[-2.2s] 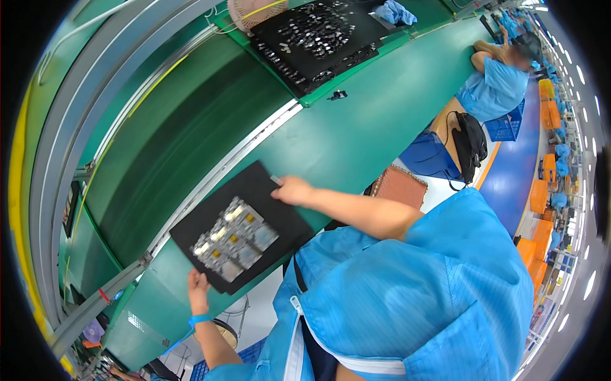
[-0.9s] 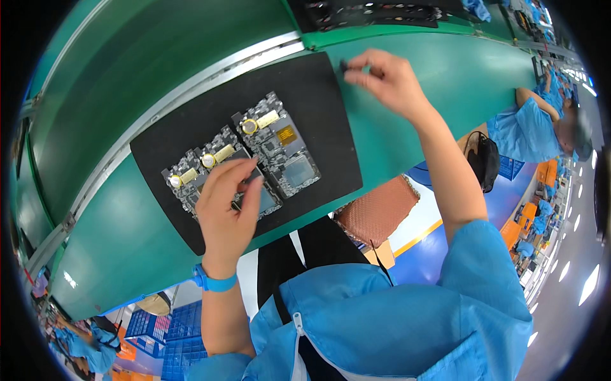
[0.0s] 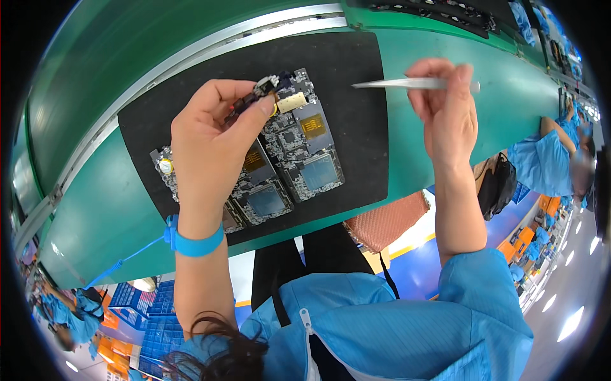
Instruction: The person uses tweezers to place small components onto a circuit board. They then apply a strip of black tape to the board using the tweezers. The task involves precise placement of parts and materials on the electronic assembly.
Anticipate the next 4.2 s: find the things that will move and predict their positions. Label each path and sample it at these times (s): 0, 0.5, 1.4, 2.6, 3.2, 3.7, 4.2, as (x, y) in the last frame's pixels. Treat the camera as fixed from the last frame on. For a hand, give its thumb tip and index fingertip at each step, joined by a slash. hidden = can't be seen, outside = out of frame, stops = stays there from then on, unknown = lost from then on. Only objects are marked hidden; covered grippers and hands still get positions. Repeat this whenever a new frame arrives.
metal tweezers: (412, 84) (369, 109) (325, 80) (308, 80) stops
small black component with flex cable: (260, 90) (262, 77) (267, 80) (267, 82) stops
left hand: (266, 102)/(258, 85) (265, 85)/(263, 65) (268, 89)/(264, 71) (268, 92)/(263, 75) (266, 92)/(261, 71) (265, 93)/(262, 73) (263, 97)/(260, 76)
right hand: (449, 69)/(409, 75) (383, 131)/(385, 120) (329, 86)/(345, 74) (312, 83)/(331, 73) stops

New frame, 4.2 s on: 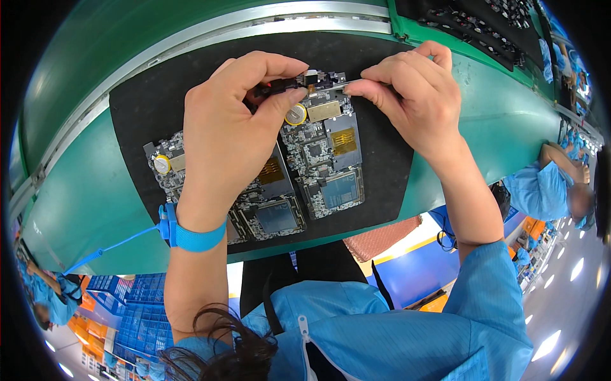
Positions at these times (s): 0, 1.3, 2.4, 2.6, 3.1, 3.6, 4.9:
small black component with flex cable: (296, 81) (295, 79) (297, 78) (297, 79) (300, 83) (306, 86) (308, 86)
left hand: (290, 93)/(290, 68) (291, 90)/(292, 65) (290, 90)/(291, 65) (290, 91)/(290, 66) (292, 96)/(299, 65) (296, 97)/(311, 66) (298, 97)/(310, 68)
right hand: (348, 91)/(374, 84) (351, 88)/(377, 83) (351, 85)/(374, 71) (360, 69)/(375, 68) (352, 89)/(373, 73) (361, 96)/(386, 88) (354, 103)/(371, 94)

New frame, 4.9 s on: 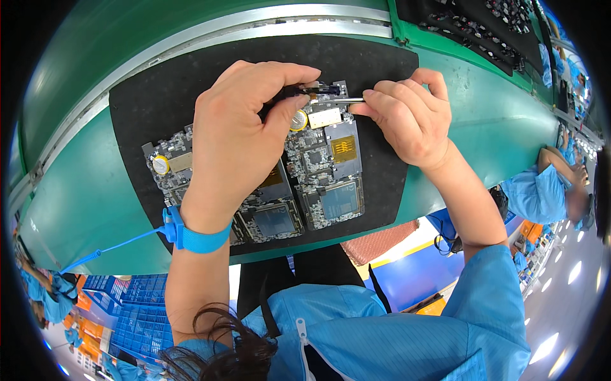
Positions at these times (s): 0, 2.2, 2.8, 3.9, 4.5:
metal tweezers: (346, 100) (338, 43) (280, 116) (272, 113) (270, 109)
small black component with flex cable: (307, 90) hidden (299, 76) stops
small black component with flex cable: hidden (272, 101) (220, 104) (227, 107) (229, 106)
left hand: (297, 100)/(310, 71) (287, 111)/(290, 60) (226, 107)/(223, 85) (218, 115)/(224, 102) (218, 117)/(223, 103)
right hand: (353, 107)/(371, 98) (309, 70)/(313, 48) (291, 124)/(309, 108) (284, 117)/(306, 107) (285, 115)/(304, 103)

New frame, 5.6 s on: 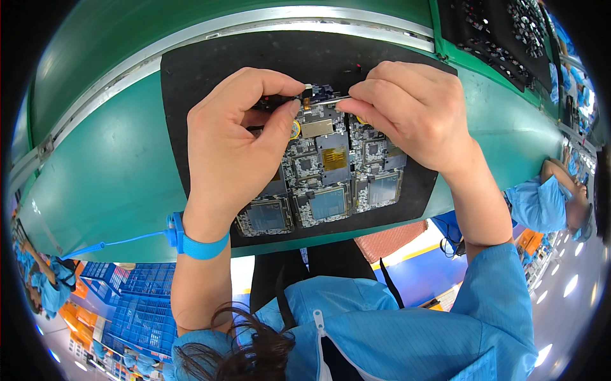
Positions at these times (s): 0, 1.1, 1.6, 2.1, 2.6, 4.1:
metal tweezers: (339, 99) (342, 106) (342, 108) (336, 115) (340, 117) (492, 40)
left hand: (289, 103)/(297, 88) (289, 112)/(297, 91) (289, 109)/(296, 92) (289, 109)/(297, 93) (290, 112)/(298, 94) (277, 124)/(287, 107)
right hand: (348, 109)/(376, 101) (350, 117)/(375, 112) (354, 116)/(373, 109) (345, 124)/(362, 116) (348, 126)/(361, 120) (503, 43)/(502, 27)

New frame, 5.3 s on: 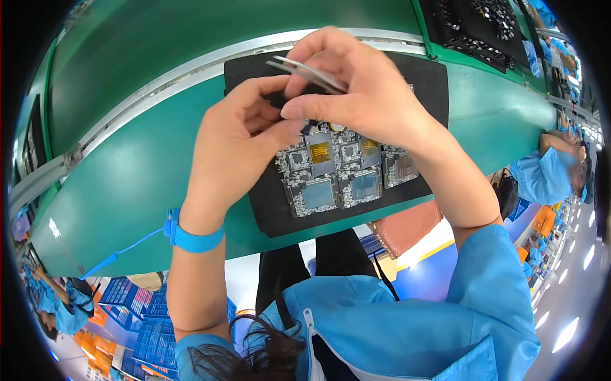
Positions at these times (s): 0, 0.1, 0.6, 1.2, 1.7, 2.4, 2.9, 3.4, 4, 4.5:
metal tweezers: (310, 74) (343, 87) (316, 120) (317, 110) (316, 108) (315, 107) (314, 104) (311, 103) (310, 102) (315, 114)
small black component with flex cable: (284, 107) (268, 118) (271, 110) (281, 105) (282, 106) (286, 107) stops
left hand: (298, 127)/(289, 95) (283, 127)/(279, 106) (285, 116)/(279, 97) (291, 114)/(290, 94) (285, 114)/(288, 94) (282, 125)/(289, 95) (282, 125)/(289, 92) (278, 124)/(285, 91) (279, 124)/(287, 92) (281, 123)/(290, 93)
right hand: (295, 114)/(297, 64) (318, 122)/(330, 78) (325, 129)/(337, 116) (328, 117)/(344, 108) (327, 112)/(345, 105) (325, 109)/(345, 103) (323, 101)/(339, 96) (325, 99)/(345, 97) (325, 99)/(338, 86) (330, 119)/(348, 113)

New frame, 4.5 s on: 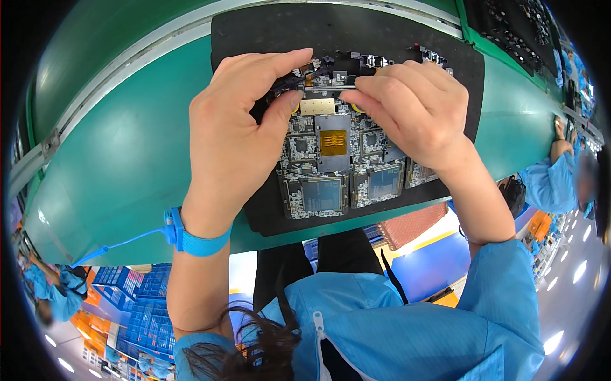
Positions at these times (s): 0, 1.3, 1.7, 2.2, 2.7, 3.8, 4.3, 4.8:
black foam tray with three circuit boards: (348, 122) (348, 122) (358, 122) (448, 133) (568, 135) stops
metal tweezers: (334, 89) (396, 97) (472, 141) (510, 141) (538, 74) (434, 106) (435, 81) (433, 76)
small black component with flex cable: (430, 55) (430, 55) (420, 59) (472, 96) hidden hidden hidden hidden
small black component with flex cable: (367, 61) (367, 61) (356, 67) (444, 95) hidden hidden hidden hidden
small black component with flex cable: (300, 74) (302, 76) (290, 68) (408, 90) hidden hidden hidden hidden
small black component with flex cable: hidden hidden hidden hidden hidden (417, 76) (416, 62) (419, 61)
left hand: (289, 97)/(305, 58) (287, 97)/(302, 52) (239, 160)/(218, 132) (305, 193)/(317, 155) (305, 162)/(312, 142) (418, 77)/(420, 67) (414, 63)/(416, 51) (415, 60)/(417, 50)
right hand: (353, 98)/(378, 93) (397, 109)/(419, 96) (460, 142)/(466, 130) (501, 141)/(499, 137) (531, 75)/(538, 66) (444, 116)/(452, 110) (440, 90)/(454, 89) (434, 85)/(450, 82)

